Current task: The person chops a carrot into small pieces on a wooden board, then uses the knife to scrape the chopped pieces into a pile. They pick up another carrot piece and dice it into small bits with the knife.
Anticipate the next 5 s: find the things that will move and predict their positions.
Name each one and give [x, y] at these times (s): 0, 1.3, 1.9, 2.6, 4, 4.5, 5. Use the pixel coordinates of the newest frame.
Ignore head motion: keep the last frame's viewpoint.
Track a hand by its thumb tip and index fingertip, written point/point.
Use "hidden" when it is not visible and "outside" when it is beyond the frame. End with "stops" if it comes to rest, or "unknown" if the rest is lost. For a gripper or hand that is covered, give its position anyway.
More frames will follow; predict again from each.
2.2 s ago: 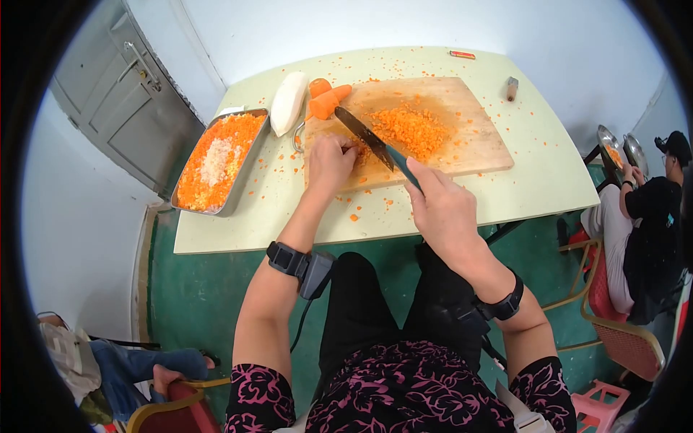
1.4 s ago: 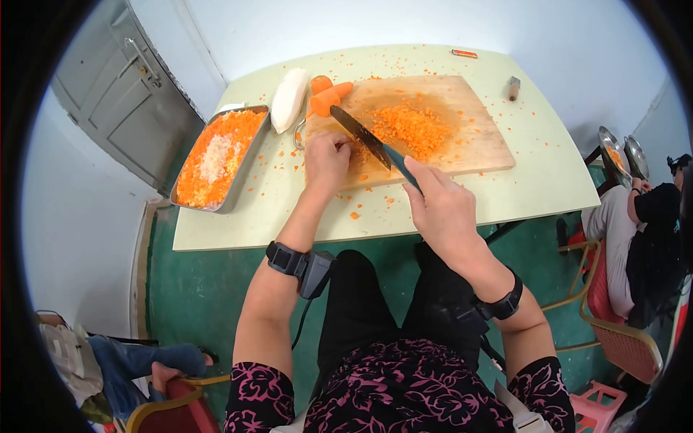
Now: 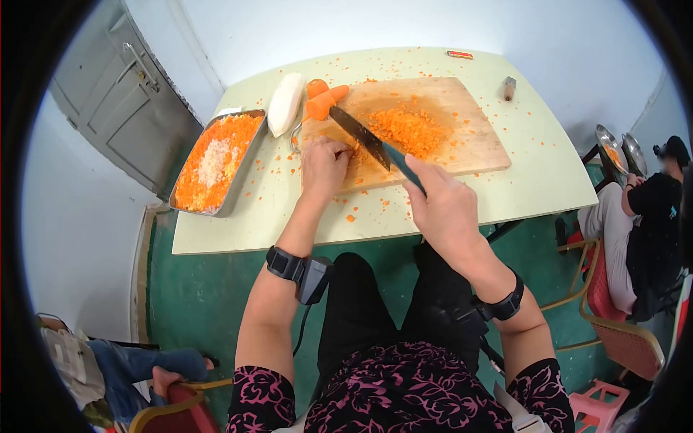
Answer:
black kitchen knife with teal handle: [374, 144] [375, 146] [373, 142] [416, 123] [372, 136] [376, 141] [378, 142]
pile of diced carrot: [408, 129] [408, 129] [408, 129] [389, 139] [405, 129] stops
left hand: [346, 153]/[346, 149] [348, 154]/[350, 149] [347, 149]/[348, 145] [348, 217]/[347, 210] [355, 161]/[349, 158] [355, 161]/[352, 158] [357, 162]/[352, 153]
right hand: [410, 185]/[413, 157] [410, 184]/[411, 158] [406, 182]/[407, 155] [451, 157]/[455, 141] [409, 182]/[410, 157] [416, 184]/[419, 156] [420, 181]/[424, 154]

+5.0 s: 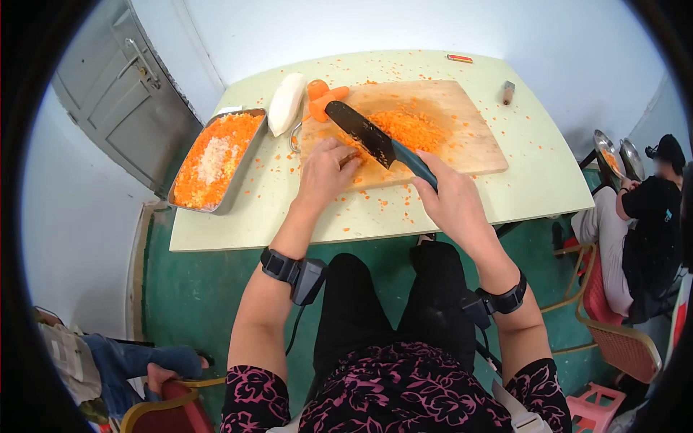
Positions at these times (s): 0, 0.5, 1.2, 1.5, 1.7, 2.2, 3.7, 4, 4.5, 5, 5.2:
black kitchen knife with teal handle: [378, 143] [387, 139] [379, 138] [372, 143] [374, 149] [369, 150] [388, 125] [381, 134] [369, 141] [361, 152] [354, 152]
left hand: [356, 162]/[352, 153] [340, 116]/[340, 99] [313, 111]/[310, 97] [308, 119]/[304, 101] [303, 117]/[298, 102] [297, 170]/[299, 160] [303, 175]/[299, 164] stops
right hand: [418, 182]/[423, 155] [425, 176]/[428, 154] [418, 184]/[417, 152] [411, 187]/[408, 155] [412, 187]/[410, 156] [410, 187]/[405, 159] [420, 169]/[418, 143] [415, 176]/[412, 150] [402, 180]/[399, 150] [397, 183]/[393, 158] [391, 184]/[386, 159]

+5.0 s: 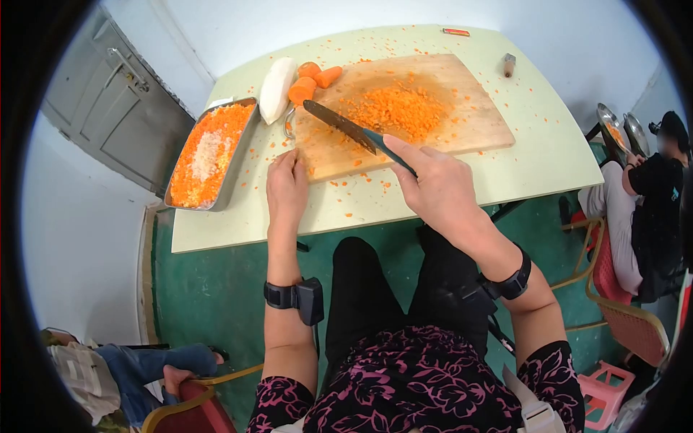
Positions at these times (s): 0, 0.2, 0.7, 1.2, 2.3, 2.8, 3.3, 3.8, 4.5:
black kitchen knife with teal handle: [357, 133] [350, 134] [326, 162] [390, 98] [412, 92] [410, 91] [407, 99] [406, 99] [444, 84]
left hand: [298, 161]/[295, 149] [298, 162]/[294, 151] [248, 165]/[240, 150] [262, 159]/[260, 147] [357, 115]/[359, 106] [338, 133]/[324, 117] [337, 135]/[329, 120] [331, 137]/[326, 118] [340, 119]/[331, 109]
right hand: [399, 164]/[392, 137] [392, 165]/[385, 139] [381, 190]/[370, 163] [432, 137]/[429, 109] [442, 136]/[442, 108] [443, 133]/[439, 104] [437, 140]/[436, 112] [441, 138]/[442, 113] [480, 121]/[481, 104]

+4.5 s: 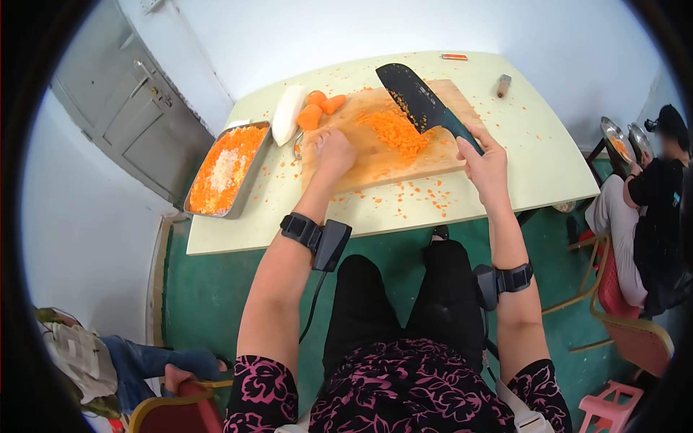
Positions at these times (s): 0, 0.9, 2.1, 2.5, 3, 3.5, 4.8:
black kitchen knife with teal handle: [428, 108] [390, 191] [411, 110] [446, 89] [461, 105] [435, 89] [537, 236]
left hand: [341, 143]/[334, 134] [294, 176]/[284, 161] [304, 179]/[302, 167] [314, 180]/[312, 172] [334, 213]/[316, 199] [339, 216]/[327, 200] [355, 210]/[345, 195]
right hand: [461, 140]/[464, 125] [456, 228]/[429, 211] [452, 110]/[447, 104] [486, 113]/[480, 105] [489, 138]/[488, 130] [465, 132]/[469, 110] [550, 290]/[556, 268]

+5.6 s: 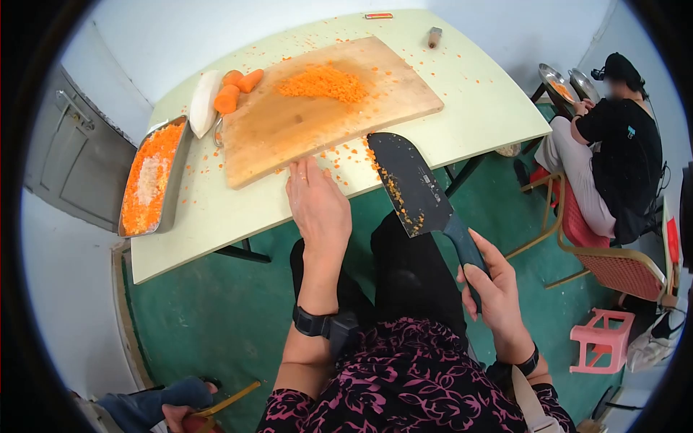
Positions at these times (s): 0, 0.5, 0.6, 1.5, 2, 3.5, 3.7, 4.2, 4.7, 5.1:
black kitchen knife with teal handle: [424, 206] [396, 217] [391, 218] [392, 119] [462, 175] [415, 208] [407, 212] [433, 201] [414, 208] [402, 215]
left hand: [325, 174]/[309, 158] [330, 170]/[317, 153] [335, 171]/[317, 153] [343, 75]/[339, 77] [282, 114]/[279, 107] [311, 175]/[309, 154] [320, 171]/[320, 151] [310, 170]/[311, 152] stops
right hand: [468, 271]/[468, 234] [445, 279]/[442, 241] [442, 279]/[437, 240] [461, 167]/[440, 142] [506, 231]/[499, 203] [465, 269]/[460, 231] [461, 271]/[455, 235] [478, 263]/[476, 228] [464, 271]/[461, 234] [456, 274]/[450, 237]

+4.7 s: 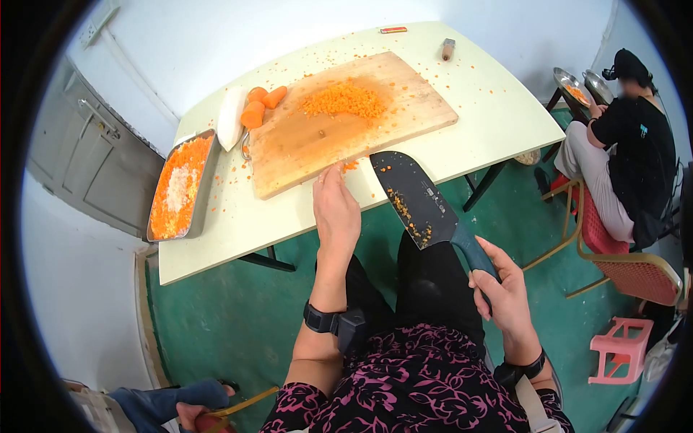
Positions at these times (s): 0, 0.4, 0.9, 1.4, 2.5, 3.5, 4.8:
black kitchen knife with teal handle: [429, 216] [418, 223] [423, 219] [408, 226] [416, 111] [415, 218] [394, 123]
left hand: [337, 180]/[338, 163] [335, 181]/[335, 164] [335, 177]/[335, 164] [337, 176]/[337, 162] [303, 96]/[305, 96] [333, 195]/[324, 179] [319, 117]/[334, 78]
right hand: [477, 276]/[474, 240] [468, 279]/[463, 243] [471, 276]/[468, 241] [456, 279]/[453, 244] [463, 156]/[452, 134] [470, 267]/[463, 235] [441, 165]/[440, 139]

